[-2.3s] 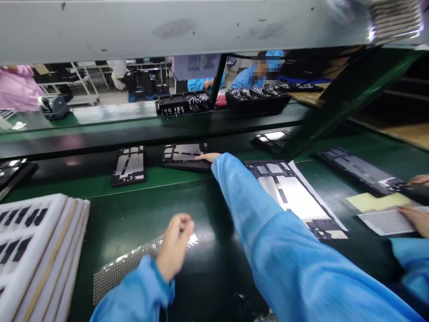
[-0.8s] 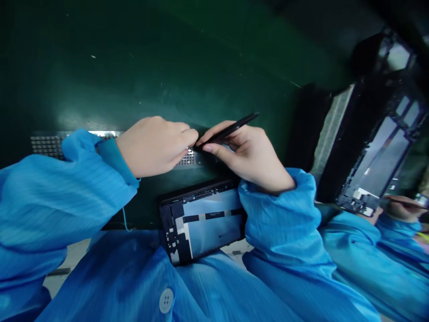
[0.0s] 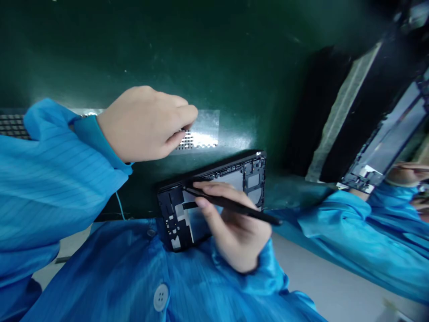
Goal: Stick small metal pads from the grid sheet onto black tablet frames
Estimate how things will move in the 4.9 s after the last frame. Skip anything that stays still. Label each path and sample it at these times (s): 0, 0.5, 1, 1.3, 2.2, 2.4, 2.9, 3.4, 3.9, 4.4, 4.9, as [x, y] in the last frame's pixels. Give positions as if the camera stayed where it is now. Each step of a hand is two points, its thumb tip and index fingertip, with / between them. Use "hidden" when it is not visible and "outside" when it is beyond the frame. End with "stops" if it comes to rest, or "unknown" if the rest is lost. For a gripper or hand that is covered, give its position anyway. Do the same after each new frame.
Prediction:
black tweezers: [231, 205] [234, 125] [262, 176] [242, 203] [229, 133] [270, 141] [286, 188] [225, 137] [256, 133] [295, 183] [227, 138]
left hand: [177, 129]/[178, 131] [174, 138]/[174, 142] [173, 136]/[173, 141] [172, 134]/[173, 139] [175, 134]/[172, 139] [175, 132]/[174, 138] [185, 132]/[174, 137] [174, 132]/[172, 139] [177, 133]/[175, 137] [183, 133]/[177, 135] [178, 132]/[177, 135]
right hand: [198, 195]/[202, 186] [195, 142]/[195, 137] [229, 168]/[230, 166] [208, 190]/[213, 187] [195, 146]/[194, 142] [235, 148]/[231, 145] [250, 175]/[253, 171] [196, 149]/[193, 143] [225, 146]/[219, 145] [258, 171]/[259, 169] [202, 154]/[197, 148]

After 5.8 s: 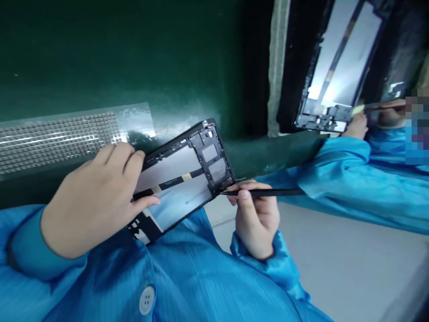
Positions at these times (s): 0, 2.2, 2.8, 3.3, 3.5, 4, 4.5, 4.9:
black tweezers: [263, 192] hidden [242, 114] [118, 70] [119, 73] [117, 65] [155, 174] [107, 77]
black tablet frame: hidden hidden [170, 183] [155, 177] stops
left hand: [161, 202]/[140, 161] [121, 51]/[125, 57] [151, 168]/[145, 156] [104, 130]/[112, 131] [103, 129]/[113, 127] [101, 125]/[115, 126] stops

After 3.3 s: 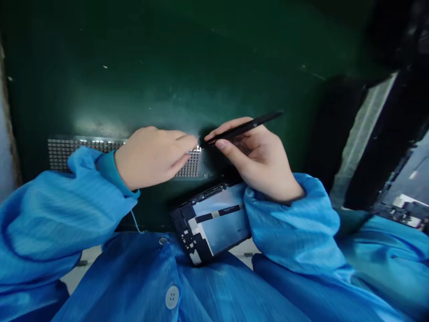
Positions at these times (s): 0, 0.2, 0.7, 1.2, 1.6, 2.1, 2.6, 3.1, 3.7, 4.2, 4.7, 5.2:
black tweezers: [243, 128] [242, 130] [257, 132] [243, 219] [239, 135] [241, 130] [260, 212] [276, 207] [241, 138] [303, 195] [278, 165] [239, 141]
left hand: [184, 154]/[184, 153] [184, 153]/[186, 150] [185, 150]/[188, 149] [184, 149]/[187, 149] [183, 150]/[187, 149] [184, 151]/[187, 150] [185, 150]/[190, 149] [185, 149]/[188, 149] [186, 148]/[188, 150] [191, 147]/[187, 148] [190, 150]/[188, 148] [188, 152]/[189, 150]
right hand: [212, 143]/[211, 137] [209, 143]/[208, 137] [221, 157]/[222, 148] [210, 213]/[213, 207] [207, 158]/[208, 150] [207, 149]/[210, 140] [229, 206]/[232, 201] [219, 193]/[220, 183] [205, 154]/[208, 145] [266, 188]/[269, 182] [238, 171]/[237, 163] [207, 157]/[206, 151]

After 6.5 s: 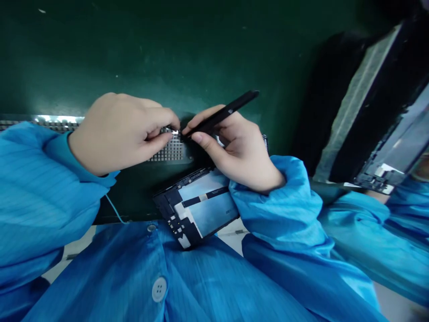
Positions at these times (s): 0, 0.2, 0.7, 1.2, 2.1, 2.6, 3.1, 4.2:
black tweezers: [221, 115] [224, 112] [328, 186] [312, 213] [303, 223] hidden hidden [218, 120]
black tablet frame: [208, 197] [208, 197] [208, 197] [229, 192] [358, 179] hidden hidden hidden
left hand: [167, 127]/[171, 130] [169, 131]/[172, 129] [187, 155]/[174, 138] [205, 203]/[187, 164] [220, 187]/[208, 126] [132, 93]/[106, 38] outside [165, 139]/[166, 141]
right hand: [188, 133]/[186, 127] [189, 137]/[187, 131] [292, 184]/[291, 177] [278, 206]/[281, 201] [263, 192]/[273, 176] unknown

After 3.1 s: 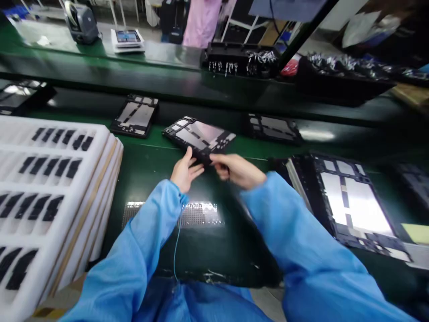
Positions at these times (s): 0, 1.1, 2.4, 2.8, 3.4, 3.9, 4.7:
black tweezers: hidden [224, 204] [233, 213] [227, 209] [243, 243] [227, 212] [264, 222]
black tablet frame: [199, 138] [231, 251] stops
left hand: [203, 158]/[200, 156] [198, 213]/[199, 214] [198, 216]/[203, 214] [201, 212]/[204, 214] [201, 210]/[200, 211] [200, 212]/[201, 213] [205, 213]/[201, 213]

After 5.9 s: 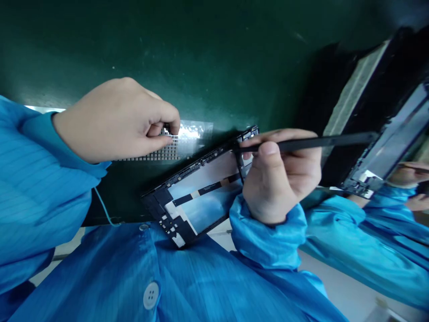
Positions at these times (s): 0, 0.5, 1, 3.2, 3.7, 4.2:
black tweezers: [305, 143] [289, 161] [221, 148] [281, 220] hidden hidden
black tablet frame: [204, 188] [204, 188] [204, 188] [240, 187] outside hidden
left hand: [172, 132]/[168, 136] [175, 135]/[168, 135] [180, 134]/[167, 135] [223, 213]/[225, 159] [128, 32]/outside outside
right hand: [255, 142]/[257, 137] [239, 153]/[248, 148] [186, 157]/[184, 151] [243, 221]/[249, 202] outside unknown

